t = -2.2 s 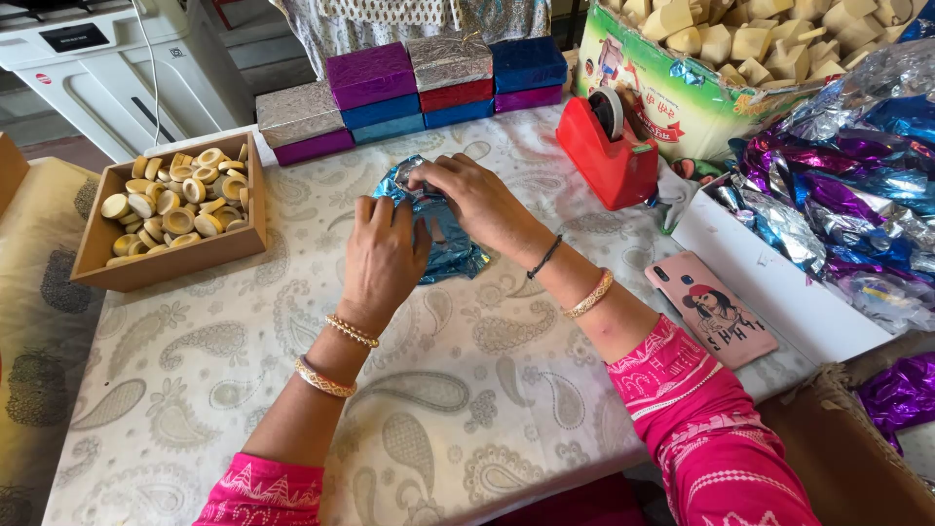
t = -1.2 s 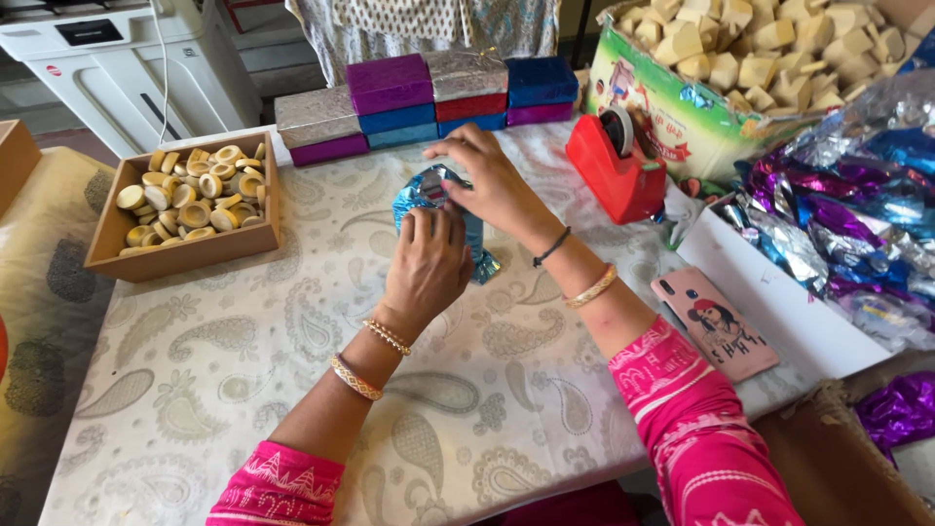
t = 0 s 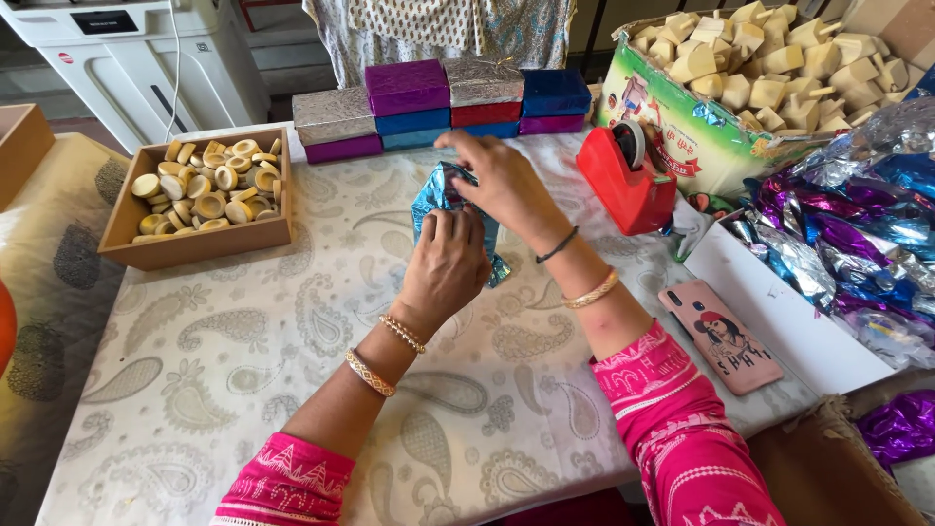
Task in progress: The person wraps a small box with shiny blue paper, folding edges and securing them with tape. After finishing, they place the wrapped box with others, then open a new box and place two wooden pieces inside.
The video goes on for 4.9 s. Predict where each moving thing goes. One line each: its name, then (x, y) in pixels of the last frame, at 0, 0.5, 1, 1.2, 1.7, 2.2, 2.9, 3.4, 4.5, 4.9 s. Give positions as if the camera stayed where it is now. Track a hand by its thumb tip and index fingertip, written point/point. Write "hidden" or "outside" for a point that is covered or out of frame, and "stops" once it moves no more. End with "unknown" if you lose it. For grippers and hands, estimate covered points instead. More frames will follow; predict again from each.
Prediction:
small box in shiny blue wrapping paper: (456, 218) (457, 218) (457, 217) (459, 216) (459, 229) stops
left hand: (480, 251)/(465, 207) (476, 248)/(465, 208) (478, 247)/(466, 212) (481, 239)/(466, 200) (426, 194)/(408, 158) (429, 183)/(413, 154) (428, 185)/(435, 181) (441, 196)/(438, 186) (442, 234)/(438, 214) (443, 224)/(437, 207)
right hand: (452, 180)/(442, 144) (493, 123)/(493, 110) (470, 195)/(476, 166) (466, 197)/(475, 171) (473, 175)/(468, 155) (465, 171)/(459, 159) (454, 184)/(457, 166) (460, 196)/(460, 185) (486, 209)/(471, 202) (483, 197)/(466, 186)

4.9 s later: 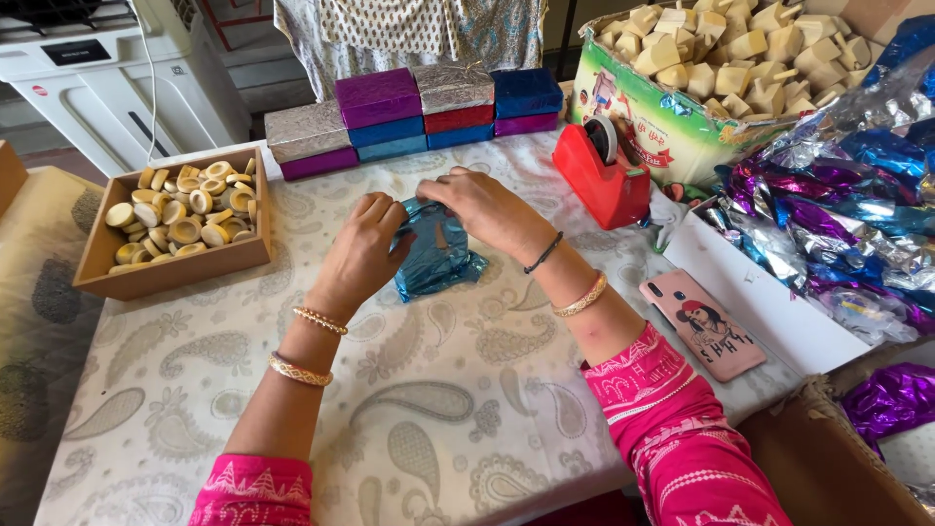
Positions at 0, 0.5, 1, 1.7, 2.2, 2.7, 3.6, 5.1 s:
piece of clear tape: hidden hidden hidden hidden hidden hidden (640, 147) (503, 181)
left hand: (411, 239)/(403, 223) (423, 233)/(428, 200) (424, 234)/(428, 202) (424, 237)/(430, 192) (424, 238)/(435, 201) (429, 232)/(436, 196) stops
right hand: (450, 209)/(431, 200) (447, 212)/(431, 187) (450, 198)/(444, 188) (442, 204)/(444, 192) (448, 186)/(446, 182) (660, 136)/(659, 141) (647, 140)/(657, 137) (503, 176)/(505, 178)

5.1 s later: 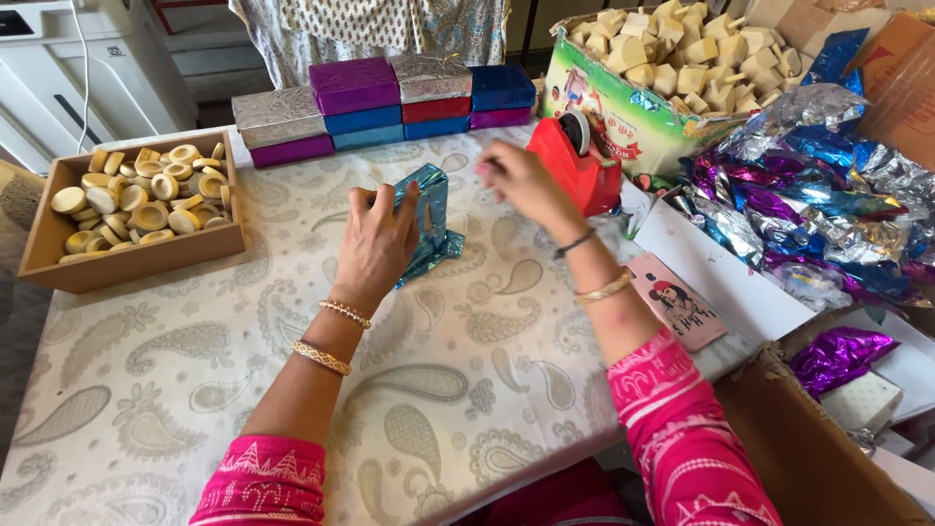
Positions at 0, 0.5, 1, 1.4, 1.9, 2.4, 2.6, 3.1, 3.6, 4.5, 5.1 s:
piece of clear tape: (481, 172) (424, 174) (428, 174) (428, 174) (436, 182) (433, 185) (435, 186) (445, 165) (442, 169) (426, 184) hidden
left hand: (412, 221)/(415, 181) (414, 219)/(410, 199) (416, 223)/(414, 198) (414, 224)/(415, 200) (411, 221)/(408, 196) (408, 218)/(406, 190) (409, 220)/(402, 183) (412, 224)/(388, 171) (402, 222)/(388, 194) (412, 226)/(405, 211) (412, 228)/(408, 210)
right hand: (481, 167)/(483, 169) (415, 180)/(423, 175) (420, 180)/(428, 174) (422, 187)/(427, 178) (433, 191)/(425, 183) (433, 193)/(422, 184) (434, 195)/(423, 184) (448, 183)/(433, 156) (446, 178)/(432, 162) (428, 196)/(427, 183) (429, 195)/(426, 184)

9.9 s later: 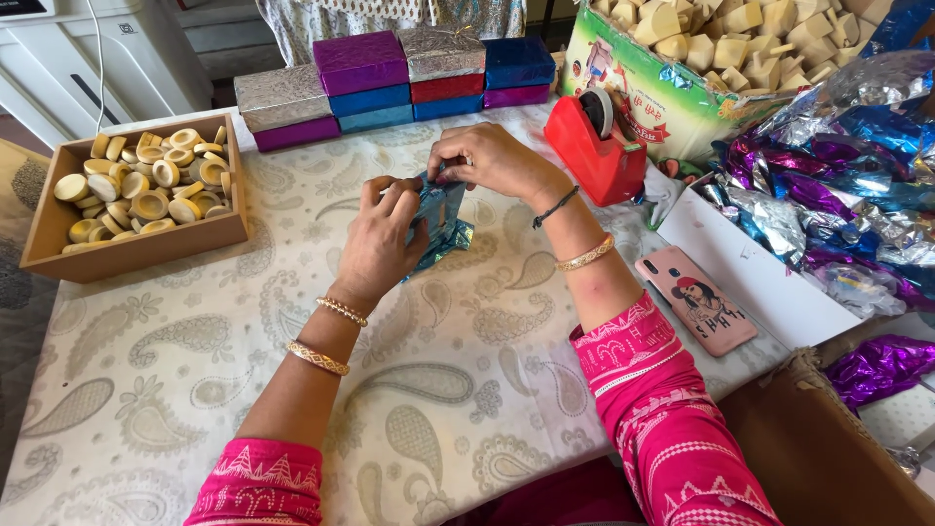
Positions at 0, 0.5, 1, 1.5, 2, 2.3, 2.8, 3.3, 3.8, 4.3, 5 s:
piece of clear tape: hidden hidden hidden hidden hidden hidden hidden hidden hidden (450, 176) (457, 201)
right hand: (437, 178)/(432, 173) (436, 168)/(435, 163) (430, 180)/(431, 170) (444, 176)/(438, 172) (447, 181)/(438, 175) (446, 182)/(438, 176) (448, 182)/(439, 177) (435, 180)/(433, 174) (440, 176)/(439, 174) (452, 179)/(449, 172) (466, 206)/(464, 201)

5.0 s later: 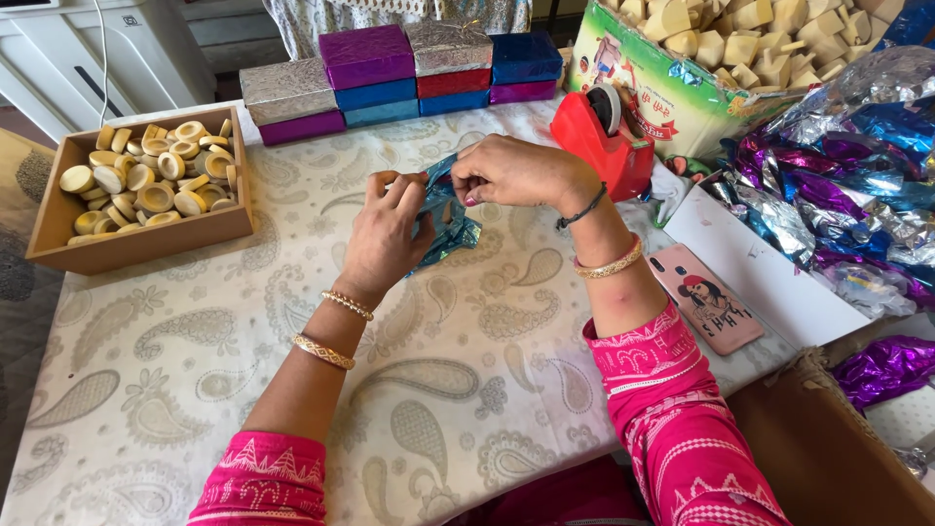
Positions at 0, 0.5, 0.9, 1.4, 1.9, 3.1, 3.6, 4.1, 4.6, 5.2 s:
piece of clear tape: (463, 197) (462, 204) (459, 198) (467, 164) (469, 176) (459, 177) (464, 182) hidden hidden hidden
left hand: (427, 218)/(426, 186) (423, 217)/(440, 176) (424, 218)/(442, 183) (420, 211)/(432, 179) (425, 212)/(429, 157) (441, 165)/(431, 162) (442, 167)/(432, 162) (439, 157)/(427, 157) stops
right hand: (472, 202)/(470, 197) (471, 205)/(466, 203) (466, 198)/(463, 192) (470, 167)/(472, 162) (477, 182)/(481, 170) (463, 181)/(470, 171) (465, 186)/(470, 180) (448, 184)/(460, 181) (445, 185)/(457, 179) (440, 192)/(452, 189)

